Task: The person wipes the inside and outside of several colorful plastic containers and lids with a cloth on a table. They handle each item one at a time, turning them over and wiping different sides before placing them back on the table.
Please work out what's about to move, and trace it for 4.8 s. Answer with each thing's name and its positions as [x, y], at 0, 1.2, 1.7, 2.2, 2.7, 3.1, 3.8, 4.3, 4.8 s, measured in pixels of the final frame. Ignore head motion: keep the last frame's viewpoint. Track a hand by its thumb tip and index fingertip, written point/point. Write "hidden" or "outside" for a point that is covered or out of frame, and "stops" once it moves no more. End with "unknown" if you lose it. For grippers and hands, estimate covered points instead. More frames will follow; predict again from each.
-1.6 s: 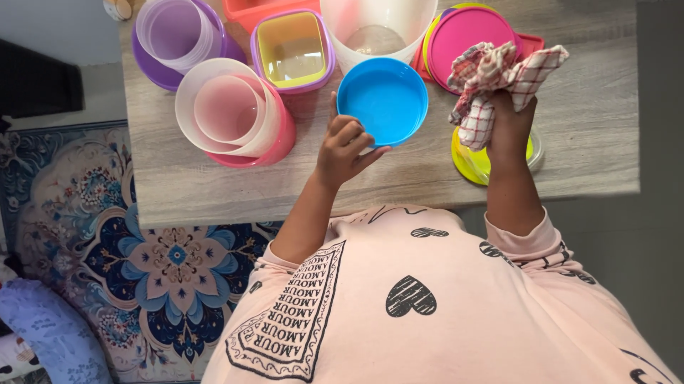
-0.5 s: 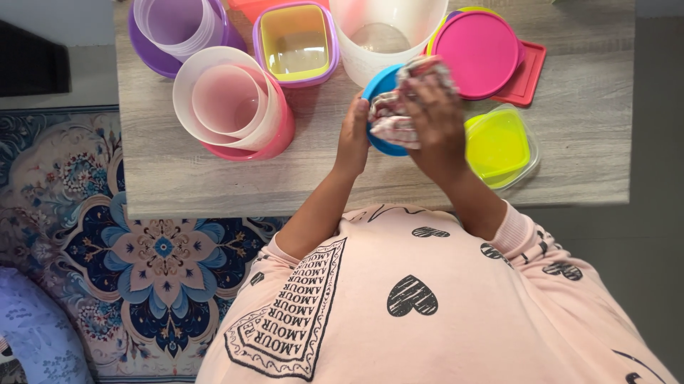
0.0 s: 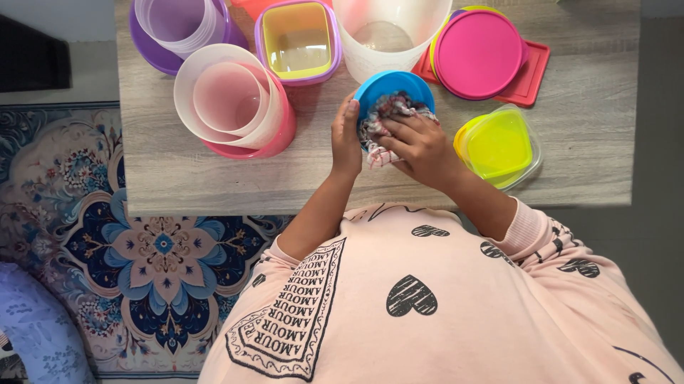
round blue lid: [394, 110] [396, 160] [401, 113] [400, 114] [396, 116] [378, 124] [369, 115] [335, 117] [368, 130]
red and white checkered cloth: [389, 125] [386, 115] [390, 106] [388, 108] [384, 106] [380, 109] [436, 148] [382, 124] [385, 132]
left hand: [352, 103]/[369, 91] [358, 107]/[377, 97] [363, 97]/[372, 88] [365, 96]/[372, 85] [357, 101]/[366, 90] [348, 109]/[352, 97] [325, 101]/[335, 89] [281, 106]/[296, 90] [315, 114]/[332, 101]
right hand: [391, 159]/[380, 135] [387, 149]/[384, 111] [392, 129]/[383, 104] [391, 127]/[381, 103] [387, 128]/[378, 108] [381, 125]/[386, 103] [454, 147]/[454, 144] [365, 146]/[365, 128] [405, 148]/[403, 124]

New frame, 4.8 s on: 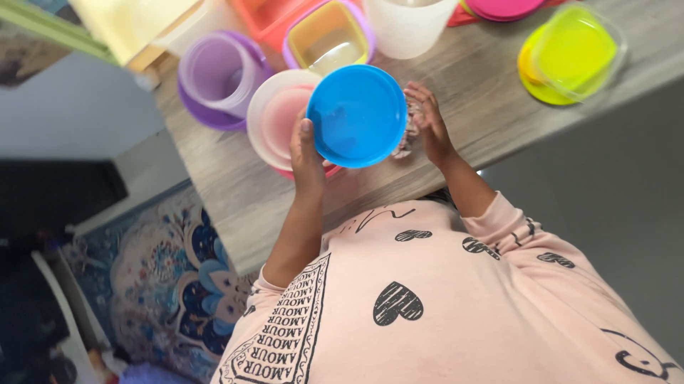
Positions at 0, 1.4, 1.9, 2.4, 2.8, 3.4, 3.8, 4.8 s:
round blue lid: [357, 116] [572, 21] [608, 48] stops
red and white checkered cloth: [408, 130] [408, 130] [408, 130] [408, 130] [408, 130] [407, 113] [406, 102] [455, 80]
round pink lid: [503, 4] [503, 4] [503, 4] outside outside [426, 74] [340, 114] [450, 67]
left hand: [303, 122]/[319, 101] [554, 9]/outside outside outside outside [386, 86]/[383, 81] [300, 145]/[310, 131] [387, 96]/[402, 84]
right hand: [415, 116]/[406, 92] [565, 69]/[568, 18] outside outside outside [488, 35]/[474, 35] [419, 140]/[393, 117] [430, 149]/[421, 113]

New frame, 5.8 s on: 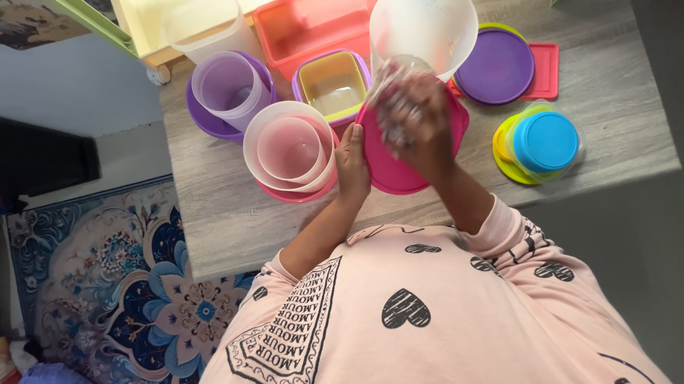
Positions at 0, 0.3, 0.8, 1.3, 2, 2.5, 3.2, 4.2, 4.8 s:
red and white checkered cloth: [400, 98] [388, 113] [389, 102] [398, 88] [377, 127] [498, 123] [390, 120] [391, 131] [422, 152]
round pink lid: [411, 133] [413, 111] [409, 109] [403, 121] [403, 125] [419, 137] [416, 111] [406, 105] [399, 170]
left hand: [357, 128]/[374, 122] [353, 113]/[372, 108] [350, 106]/[369, 108] [350, 121]/[368, 119] [345, 118]/[361, 111] [349, 118]/[360, 102] [355, 126]/[385, 112] [342, 121]/[377, 110] [362, 155]/[367, 148]
right hand: [387, 129]/[386, 104] [377, 154]/[374, 128] [383, 148]/[378, 124] [391, 117]/[391, 97] [372, 183]/[371, 139] [470, 137]/[484, 112] [380, 152]/[378, 143] [379, 176]/[378, 163] [421, 186]/[412, 166]

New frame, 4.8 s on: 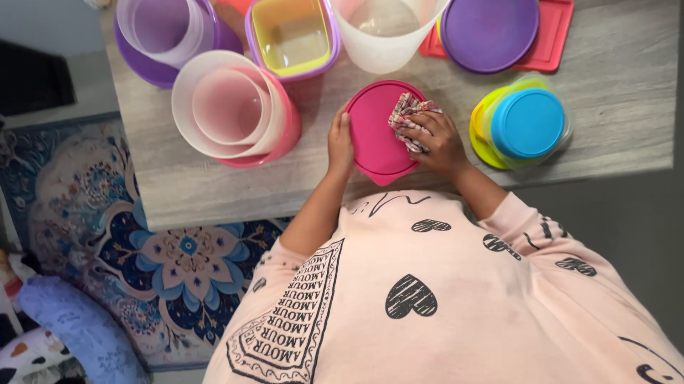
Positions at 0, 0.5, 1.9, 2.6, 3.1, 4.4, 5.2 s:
red and white checkered cloth: [413, 119] [412, 113] [387, 81] [397, 127] [370, 95] [406, 109] [408, 133]
round pink lid: [387, 130] [390, 115] [393, 106] [398, 110] [392, 108] [402, 118] [399, 132]
left hand: [345, 112]/[351, 102] [394, 162]/[364, 109] [398, 152]/[351, 107] [396, 158]/[357, 111] [392, 154]/[352, 108] [385, 172]/[361, 128] [385, 170]/[376, 108]
right hand: [410, 150]/[401, 128] [395, 145]/[394, 112] [382, 105]/[372, 87] [396, 152]/[386, 139] [371, 119]/[360, 102] [392, 131]/[402, 103] [408, 153]/[406, 132]

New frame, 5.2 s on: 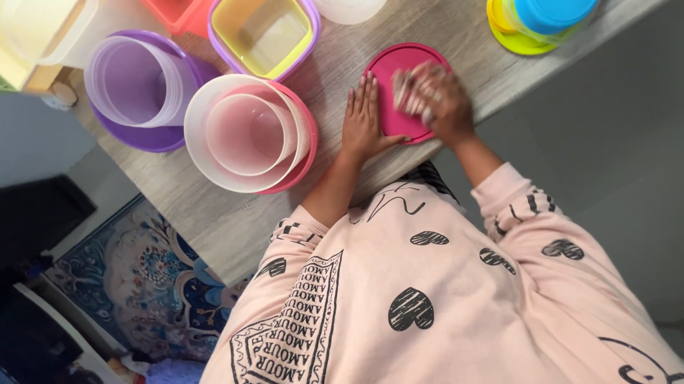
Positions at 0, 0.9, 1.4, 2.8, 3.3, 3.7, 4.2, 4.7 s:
red and white checkered cloth: [417, 92] [403, 113] [401, 91] hidden hidden [397, 71] stops
round pink lid: [407, 94] [408, 93] [407, 95] [388, 91] [452, 55] outside outside outside
left hand: [409, 139]/[373, 80] [407, 142]/[372, 81] [408, 139]/[372, 82] [396, 168]/[416, 154] [414, 106]/[377, 61] [496, 14]/outside outside outside
right hand: [426, 110]/[415, 91] [399, 135]/[396, 114] [403, 114]/[399, 92] [483, 48]/[456, 19] [514, 50]/[525, 12] [568, 13]/outside outside outside

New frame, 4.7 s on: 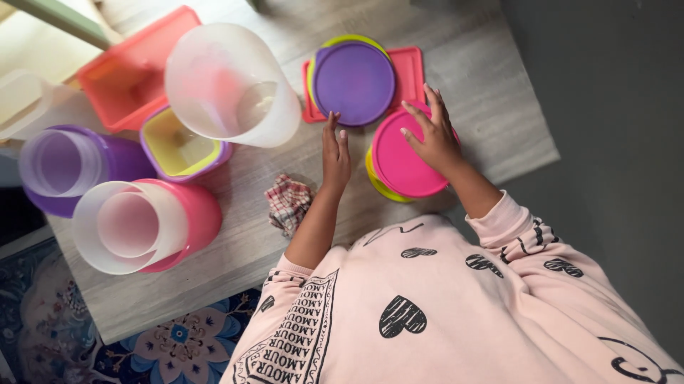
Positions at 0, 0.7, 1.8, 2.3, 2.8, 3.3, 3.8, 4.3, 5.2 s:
red and white checkered cloth: [290, 204] [290, 204] [290, 204] [275, 236] [260, 268] [350, 208] [276, 230] [226, 239] [177, 275]
round purple lid: [354, 82] [372, 68] [309, 145] [260, 228] [251, 224] [260, 221] [275, 236] [258, 225] [242, 233]
left hand: [344, 131]/[332, 111] [355, 95]/[330, 75] [272, 174]/[272, 156] [237, 248]/[233, 231] [226, 242]/[227, 226] [237, 234]/[238, 221] [265, 248]/[262, 223] [244, 256]/[252, 238] [229, 267]/[234, 244]
right hand: [403, 132]/[404, 102] [391, 81]/[386, 43] [362, 126]/[358, 114] [321, 198]/[314, 185] [268, 269]/[268, 244] [356, 218]/[378, 200] [278, 252]/[286, 220] [236, 260]/[229, 241] [201, 293]/[179, 287]

